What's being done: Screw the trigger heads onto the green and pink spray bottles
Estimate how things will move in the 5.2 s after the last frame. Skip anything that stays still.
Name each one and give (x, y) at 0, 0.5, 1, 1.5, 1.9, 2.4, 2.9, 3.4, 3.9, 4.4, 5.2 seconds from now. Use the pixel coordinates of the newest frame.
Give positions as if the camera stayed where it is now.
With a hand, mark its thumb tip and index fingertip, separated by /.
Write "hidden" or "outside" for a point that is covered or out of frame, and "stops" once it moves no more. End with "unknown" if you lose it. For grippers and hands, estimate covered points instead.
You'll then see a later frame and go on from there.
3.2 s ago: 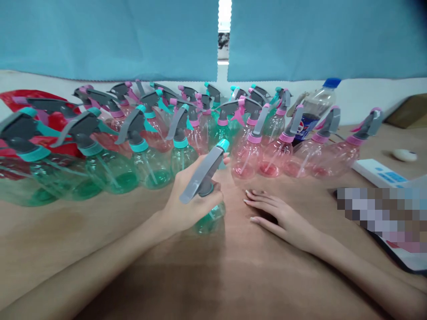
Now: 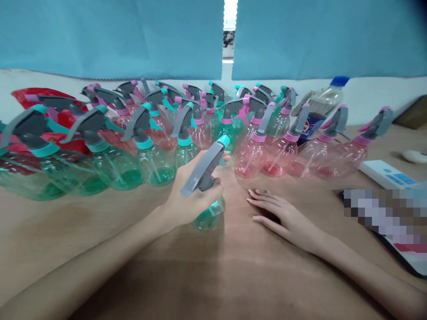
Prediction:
left hand: (215, 183)/(226, 162) (213, 183)/(225, 163) (214, 185)/(221, 178) (214, 185)/(231, 159) (223, 188)/(228, 153) (222, 186)/(231, 158) (221, 185)/(230, 159) (220, 186)/(230, 161) (217, 188)/(229, 172) (217, 189)/(225, 175) (220, 186)/(230, 161)

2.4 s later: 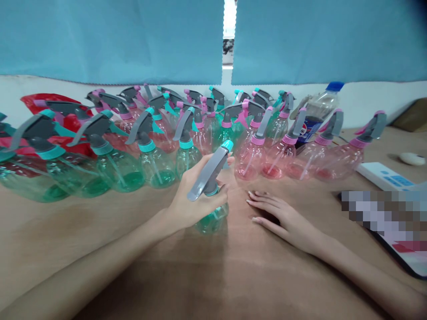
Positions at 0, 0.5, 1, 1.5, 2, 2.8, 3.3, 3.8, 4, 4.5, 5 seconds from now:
left hand: (223, 187)/(231, 160) (222, 186)/(231, 161) (220, 187)/(230, 163) (218, 189)/(229, 173) (218, 190)/(226, 176) (221, 187)/(230, 163) (220, 187)/(230, 164) (220, 189)/(229, 164) (219, 189)/(230, 164) (218, 194)/(229, 176) (216, 194)/(225, 177)

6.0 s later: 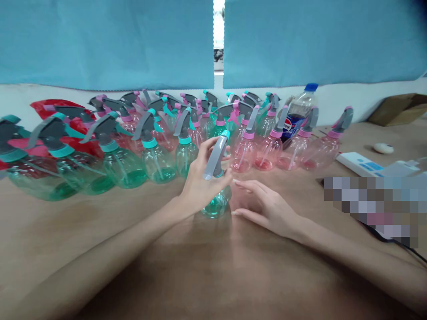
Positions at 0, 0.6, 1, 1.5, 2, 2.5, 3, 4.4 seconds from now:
green spray bottle with grey trigger head: (216, 180) (217, 159) (217, 149) (217, 143) stops
pink spray bottle with grey trigger head: (246, 144) (246, 144) (246, 144) (246, 144) (247, 142) (255, 153) (255, 187) (231, 184)
left hand: (231, 171)/(224, 142) (200, 197)/(202, 172) (193, 209)/(199, 192) (221, 178)/(223, 172) (254, 177)/(255, 178) (247, 161)/(242, 158) (267, 178)/(263, 158) (235, 176)/(236, 168)
right hand: (238, 211)/(235, 184) (207, 170)/(218, 152) (206, 156)/(220, 145) (251, 150)/(250, 148) (237, 144)/(248, 132) (245, 158)/(255, 155) (236, 211)/(245, 189) (254, 203)/(249, 185)

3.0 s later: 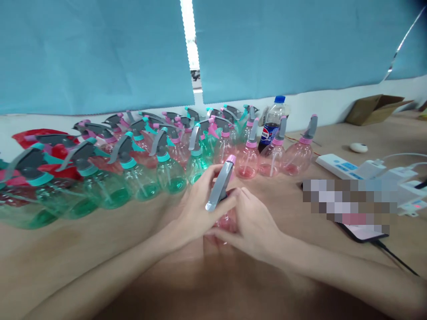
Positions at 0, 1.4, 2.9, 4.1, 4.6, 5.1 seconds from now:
pink spray bottle with grey trigger head: (221, 204) (195, 206) hidden (203, 208) stops
left hand: (235, 193)/(231, 174) (205, 194)/(204, 187) unknown
right hand: (207, 228)/(219, 204) (236, 215)/(232, 196) stops

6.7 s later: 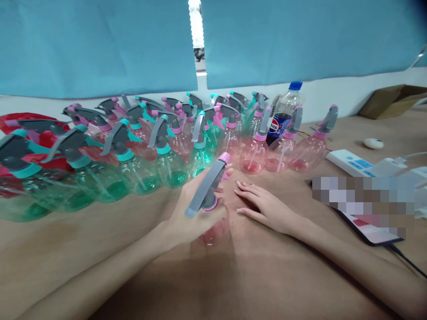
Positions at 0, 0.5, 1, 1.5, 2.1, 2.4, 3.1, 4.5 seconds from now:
left hand: (221, 204)/(234, 179) (220, 205)/(224, 190) unknown

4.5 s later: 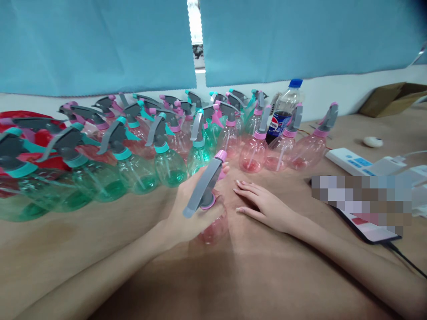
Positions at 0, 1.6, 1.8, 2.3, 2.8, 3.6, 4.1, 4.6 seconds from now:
pink spray bottle with grey trigger head: hidden (207, 207) (209, 207) (222, 196) (239, 172) (228, 147) stops
right hand: (239, 211)/(232, 191) (238, 211)/(233, 191) (239, 212)/(232, 190) (232, 234)/(230, 191) (235, 189)/(239, 168) (221, 156)/(236, 145) (233, 152)/(242, 139) (247, 143)/(258, 136)

